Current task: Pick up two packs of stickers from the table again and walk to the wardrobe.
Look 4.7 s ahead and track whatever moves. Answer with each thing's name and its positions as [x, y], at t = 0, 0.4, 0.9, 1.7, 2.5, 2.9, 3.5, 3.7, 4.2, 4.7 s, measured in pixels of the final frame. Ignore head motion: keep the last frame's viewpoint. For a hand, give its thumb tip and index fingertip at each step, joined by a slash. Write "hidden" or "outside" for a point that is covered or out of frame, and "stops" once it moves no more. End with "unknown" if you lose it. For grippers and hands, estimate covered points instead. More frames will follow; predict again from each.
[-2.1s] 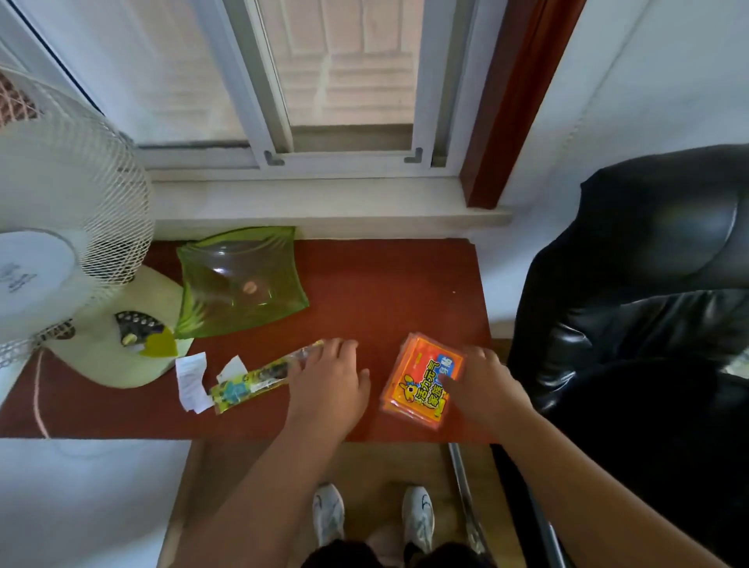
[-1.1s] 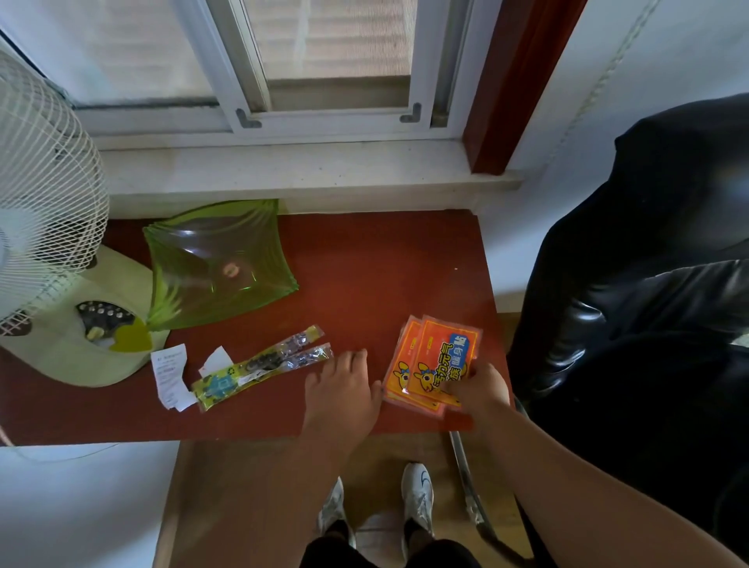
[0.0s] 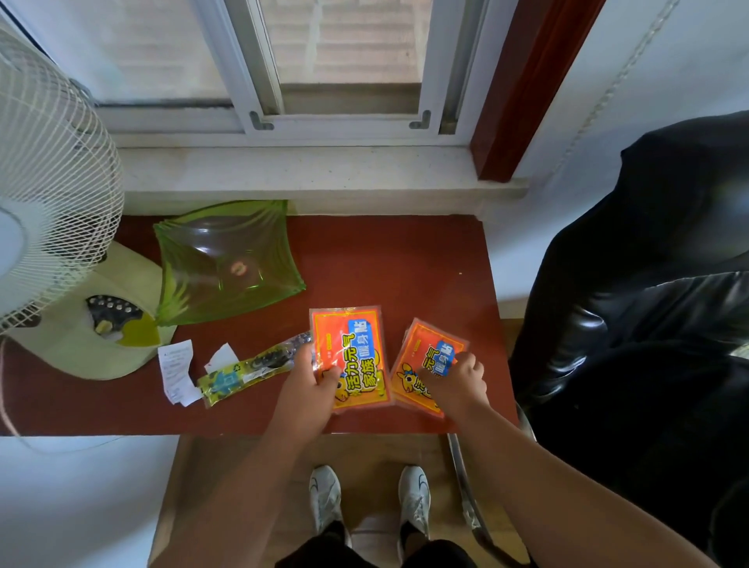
orange sticker pack: [350, 357] [342, 355] [341, 319] [343, 280] outside hidden hidden hidden hidden hidden
orange sticker pack: [427, 367] [431, 365] [456, 328] [513, 313] outside hidden hidden hidden hidden hidden
left hand: [338, 364]/[328, 344] [325, 363]/[319, 343] [322, 324]/[314, 303] [316, 274]/[322, 248] outside unknown
right hand: [416, 370]/[458, 362] [426, 385]/[467, 376] [467, 342]/[470, 328] [518, 328]/[535, 317] outside unknown

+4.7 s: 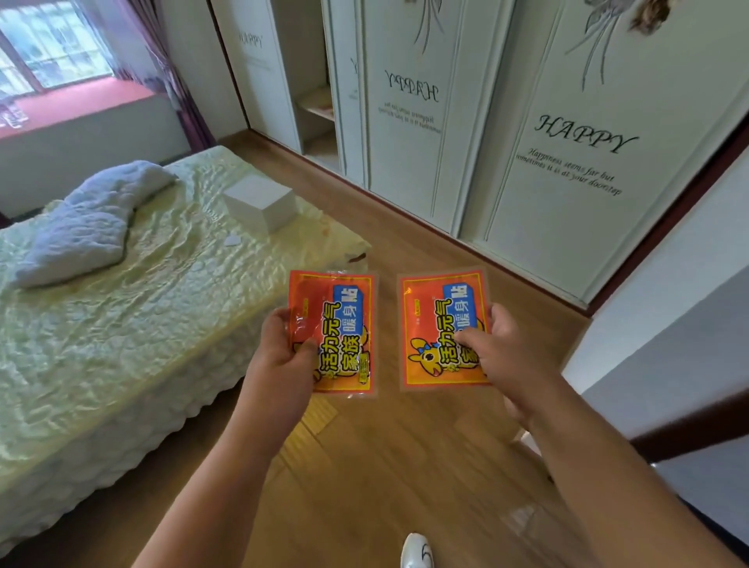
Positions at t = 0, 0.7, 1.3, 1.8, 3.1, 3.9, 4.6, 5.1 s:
orange sticker pack: [331, 333] [375, 202] [379, 142] [387, 103] [339, 58] [319, 51] [276, 28] [245, 26]
orange sticker pack: [444, 329] [454, 210] [436, 150] [436, 95] [380, 55] [350, 43] [314, 34] [275, 28]
left hand: [312, 338]/[314, 313] [363, 205]/[365, 184] [370, 146]/[374, 127] [378, 107]/[379, 93] [333, 61]/[333, 52] [315, 54]/[313, 45] [272, 32]/[271, 23] [242, 28]/[240, 21]
right hand: [454, 331]/[455, 316] [459, 206]/[461, 199] [440, 149]/[442, 142] [439, 95]/[441, 89] [383, 55]/[381, 51] [353, 43]/[350, 40] [316, 33]/[314, 30] [277, 28]/[275, 26]

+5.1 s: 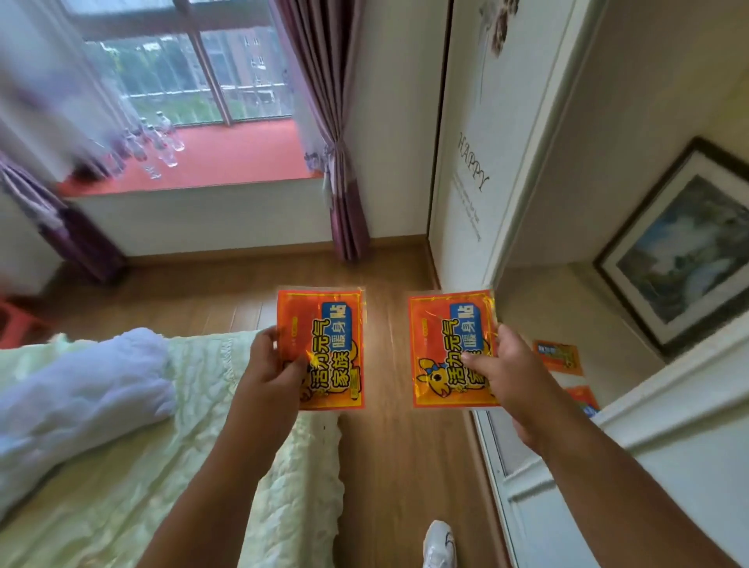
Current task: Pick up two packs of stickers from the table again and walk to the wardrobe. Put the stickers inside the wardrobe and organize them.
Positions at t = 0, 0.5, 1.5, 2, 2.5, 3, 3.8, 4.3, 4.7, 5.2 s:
orange sticker pack: [321, 348] [344, 258] [482, 198] [549, 231] [559, 279] [557, 331] [558, 355] [559, 368] [567, 353] [563, 335]
orange sticker pack: [454, 349] [450, 251] [551, 231] [598, 279] [575, 335] [572, 384] [572, 395] [582, 412] [585, 393] [584, 369]
left hand: [301, 357]/[305, 333] [330, 262]/[333, 243] [465, 199]/[477, 187] [535, 232]/[551, 226] [550, 278]/[563, 275] [549, 325]/[557, 328] [534, 361]/[558, 354] [541, 374]/[561, 371] [557, 357]/[576, 348] [638, 238]/[656, 232]
right hand: [461, 353]/[459, 336] [458, 262]/[457, 248] [553, 245]/[559, 241] [602, 291]/[611, 289] [578, 341]/[585, 341] [570, 388]/[575, 385] [541, 375]/[569, 377] [557, 397]/[580, 398] [579, 376]/[597, 383] [663, 262]/[693, 275]

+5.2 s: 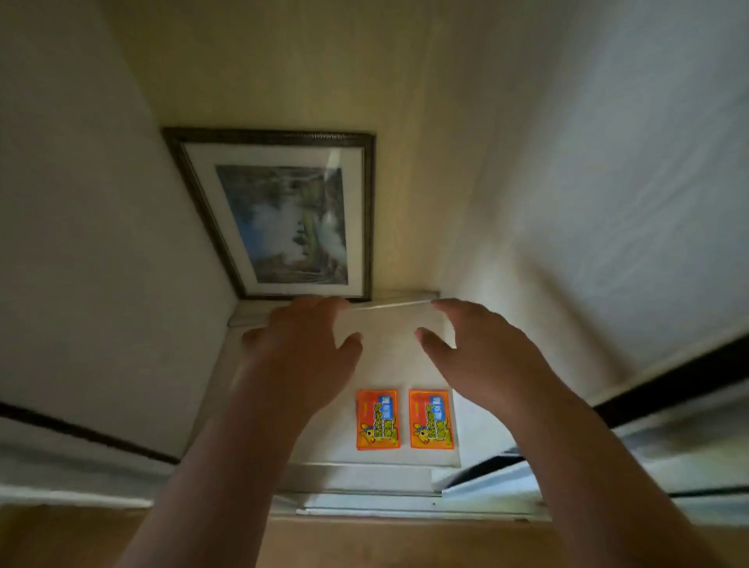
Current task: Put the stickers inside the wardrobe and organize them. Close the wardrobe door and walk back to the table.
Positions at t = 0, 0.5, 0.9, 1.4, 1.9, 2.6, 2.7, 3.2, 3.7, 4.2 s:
left hand: [360, 328]/[349, 293] [541, 165]/[488, 60] unknown

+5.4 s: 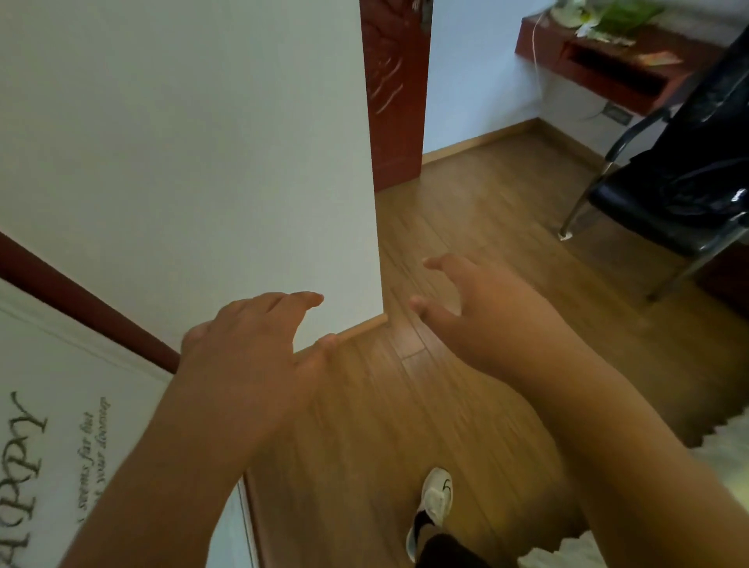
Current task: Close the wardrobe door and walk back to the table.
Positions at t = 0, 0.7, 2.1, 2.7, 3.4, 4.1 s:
left hand: [345, 332]/[321, 282] [543, 146]/[530, 124] outside outside outside outside
right hand: [404, 294]/[420, 254] [569, 146]/[586, 123] outside outside outside outside

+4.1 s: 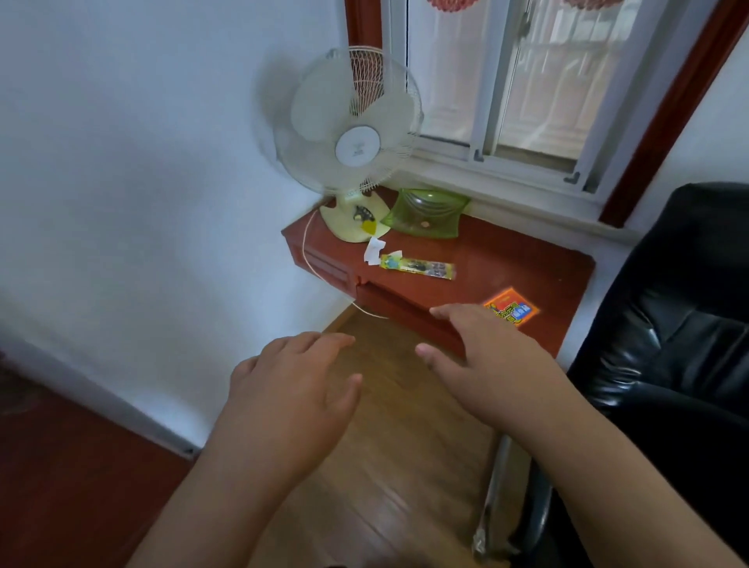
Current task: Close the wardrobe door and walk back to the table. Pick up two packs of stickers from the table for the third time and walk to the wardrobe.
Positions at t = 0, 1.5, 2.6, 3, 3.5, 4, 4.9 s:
orange sticker pack: [510, 308] [510, 308] [508, 311] [510, 305] [508, 284] [526, 242] [588, 194]
orange sticker pack: hidden hidden hidden [493, 318] [497, 302] [494, 248] [526, 176]
left hand: [364, 364]/[355, 321] [489, 242]/[488, 230] [483, 303]/[482, 298] [482, 300]/[485, 303] [489, 292]/[490, 293] [494, 247]/[498, 241] [521, 170]/[524, 163]
right hand: [417, 340]/[429, 301] [534, 255]/[553, 249] [500, 320]/[532, 312] [505, 317]/[523, 319] [516, 299]/[518, 292] [530, 249]/[538, 247] [591, 204]/[606, 195]

